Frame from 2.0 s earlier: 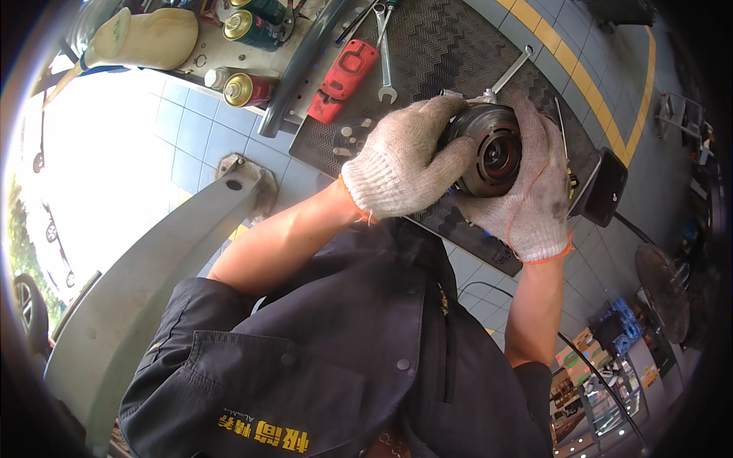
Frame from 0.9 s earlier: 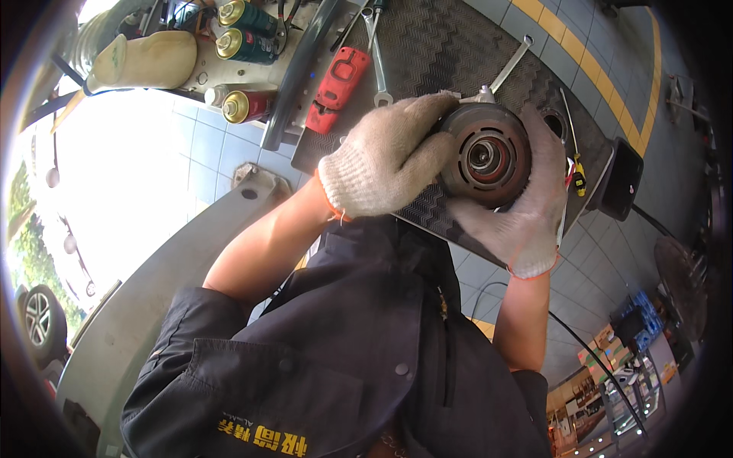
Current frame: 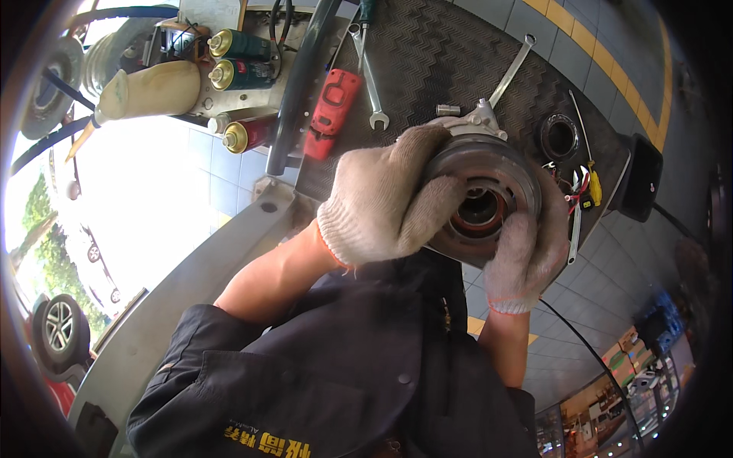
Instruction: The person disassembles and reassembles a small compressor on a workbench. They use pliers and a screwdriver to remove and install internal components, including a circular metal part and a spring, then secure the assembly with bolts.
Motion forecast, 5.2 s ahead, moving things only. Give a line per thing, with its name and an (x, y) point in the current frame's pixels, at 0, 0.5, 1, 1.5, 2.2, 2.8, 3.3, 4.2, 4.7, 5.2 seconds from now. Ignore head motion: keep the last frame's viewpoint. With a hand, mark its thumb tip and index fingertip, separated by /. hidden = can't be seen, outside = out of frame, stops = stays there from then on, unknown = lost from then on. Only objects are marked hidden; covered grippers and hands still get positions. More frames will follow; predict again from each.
round dark metal clutch pulley: (479, 200) (423, 282) (248, 249) (124, 319) (157, 335) (177, 338) (213, 254) (128, 163) (129, 232) (133, 210)
left hand: (448, 183)/(442, 136) (257, 170)/(452, 139) (136, 145)/(241, 112) (60, 283)/(69, 206) (222, 382)/(131, 259) (248, 342)/(125, 267) (229, 278)/(191, 220) (107, 176)/(116, 142) (106, 231)/(107, 199) (125, 220)/(124, 191)
right hand: (522, 208)/(532, 161) (514, 348)/(539, 161) (387, 388)/(279, 330) (266, 387)/(181, 348) (233, 383)/(152, 355) (263, 402)/(190, 379) (268, 365)/(252, 360) unknown

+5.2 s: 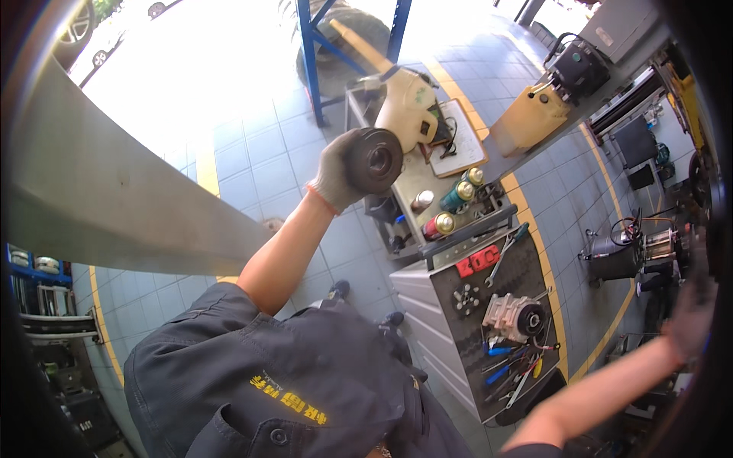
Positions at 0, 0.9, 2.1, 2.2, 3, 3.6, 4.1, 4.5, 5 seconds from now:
round dark metal clutch pulley: (374, 160) (401, 185) (382, 165) (381, 166) (304, 243) (419, 287) (500, 358) (502, 344) (516, 346)
air blow gun with blue hose: (695, 275) (453, 221) (436, 208) (433, 207) (580, 226) (610, 323) stops
left hand: (374, 157)/(379, 142) (387, 153)/(411, 157) (376, 138)/(396, 148) (375, 141)/(391, 150) (304, 223)/(314, 232) (430, 309)/(436, 276) (499, 367)/(505, 343) (482, 348)/(498, 308) (514, 339)/(505, 321)
right hand: (681, 262)/(691, 222) (479, 208)/(468, 198) (457, 187)/(452, 178) (451, 185)/(445, 178) (628, 206)/(623, 212) (511, 355)/(533, 328) (528, 393)/(516, 362) (513, 357)/(515, 341) (532, 352)/(522, 345)

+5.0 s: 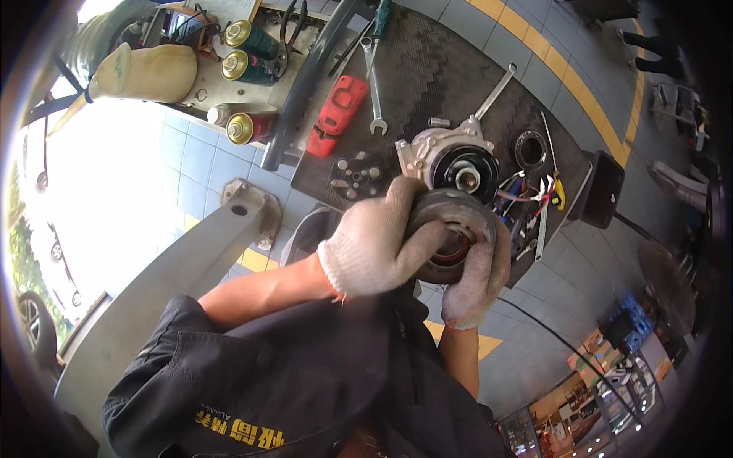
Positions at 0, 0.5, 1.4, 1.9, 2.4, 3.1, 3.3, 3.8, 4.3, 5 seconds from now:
round dark metal clutch pulley: (452, 236) (472, 195) (469, 184) (470, 183) (470, 184) (469, 176) (469, 174) (468, 171) (466, 161) (467, 169)
left hand: (433, 234)/(415, 193) (448, 194)/(439, 151) (445, 178)/(438, 136) (446, 180)/(441, 137) (463, 162)/(438, 146) (467, 136)/(444, 134) (465, 132)/(449, 131) (464, 133)/(456, 128) (465, 128)/(453, 109) (496, 123)/(453, 148)
right hand: (484, 245)/(481, 210) (510, 189)/(506, 167) (503, 183)/(505, 161) (506, 180)/(504, 159) (513, 168)/(498, 160) (513, 152)/(492, 158) (511, 148)/(493, 155) (510, 144)/(492, 152) (511, 132)/(496, 138) (506, 122)/(487, 125)

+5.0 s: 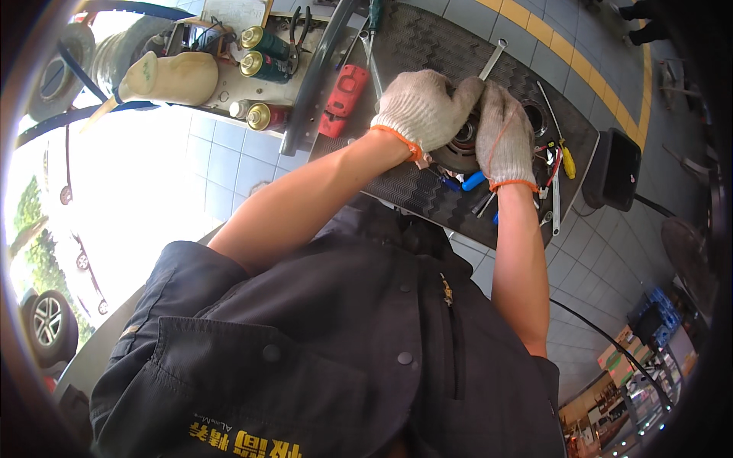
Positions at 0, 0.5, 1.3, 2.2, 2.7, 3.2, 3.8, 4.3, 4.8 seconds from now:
round dark metal clutch pulley: (463, 131) (463, 127) (482, 134) (476, 138) (472, 138) (469, 139) (481, 140) (463, 132) (457, 120)
silver compressor body: (441, 151) (441, 151) (436, 128) (432, 125) (434, 129) (435, 130) (453, 152) (441, 142) (441, 142)
left hand: (479, 81)/(448, 114) (460, 90)/(453, 90) (469, 160)/(457, 102) (458, 158)/(455, 99) (460, 163)/(458, 103) (460, 159)/(456, 105) (461, 175)/(474, 96) (462, 118)/(423, 121) (465, 107)/(439, 102)
right hand: (490, 82)/(479, 93) (493, 85)/(494, 80) (484, 160)/(475, 83) (478, 170)/(463, 93) (476, 170)/(457, 94) (474, 173)/(453, 93) (476, 165)/(516, 106) (499, 131)/(476, 134) (496, 118)/(475, 124)

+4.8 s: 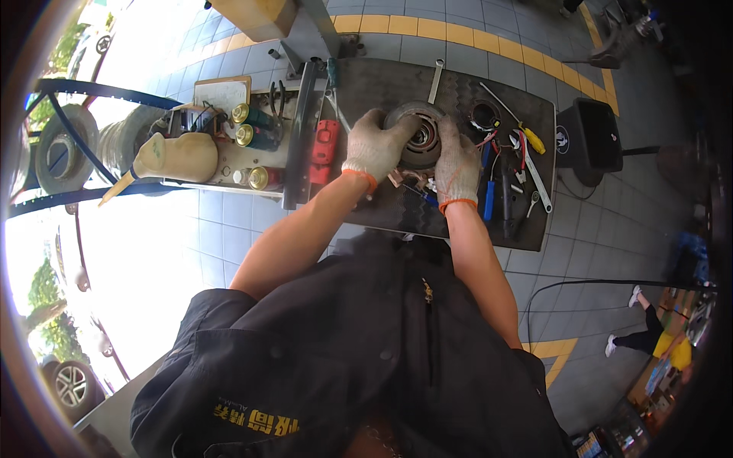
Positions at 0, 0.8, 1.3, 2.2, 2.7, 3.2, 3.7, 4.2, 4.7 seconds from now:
round dark metal clutch pulley: (416, 135) (383, 137) (385, 138) (412, 143) (413, 140) (410, 139) (413, 146) (466, 144) (488, 218)
silver compressor body: (409, 172) (409, 172) (409, 172) (409, 172) (409, 172) (389, 156) (402, 163) (414, 150) (406, 145)
left hand: (413, 119)/(397, 126) (372, 135)/(379, 115) (375, 134)/(381, 119) (405, 141)/(393, 135) (408, 142)/(393, 138) (424, 178)/(403, 112) (430, 173)/(409, 116) (434, 175)/(410, 114) (424, 172)/(404, 110)
right hand: (445, 120)/(435, 136) (382, 154)/(409, 145) (383, 152)/(422, 147) (422, 151)/(431, 148) (423, 150)/(431, 147) (411, 172)/(411, 99) (426, 177)/(400, 119) (468, 208)/(447, 96) (552, 234)/(474, 166)

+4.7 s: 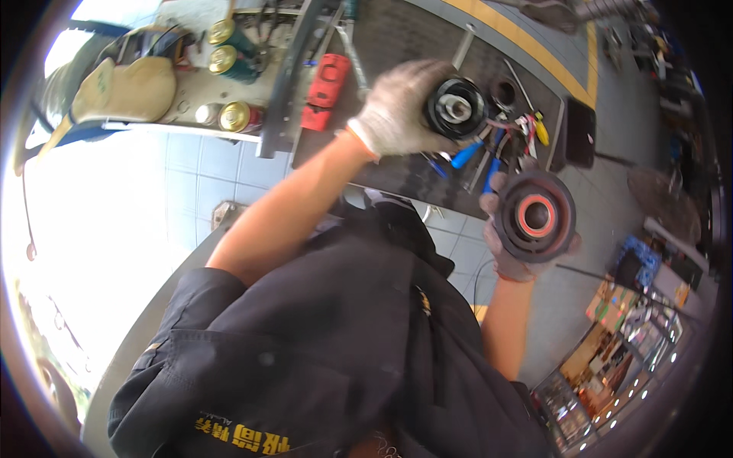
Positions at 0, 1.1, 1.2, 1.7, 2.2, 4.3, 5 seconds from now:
round dark metal clutch pulley: (535, 215) (569, 233) (566, 245) (556, 260) (528, 216) (469, 117) (467, 117)
left hand: (454, 142)/(452, 70) (472, 149)/(471, 143) (463, 213)/(461, 205) (419, 326)/(426, 318) (444, 205)/(445, 195) (447, 102)/(420, 81) (447, 110)/(424, 88)
right hand: (589, 246)/(529, 159) (620, 259)/(558, 152) (617, 269)/(560, 169) (604, 268)/(548, 201) (536, 253)/(543, 163) (500, 110)/(489, 92) (498, 110)/(488, 93)

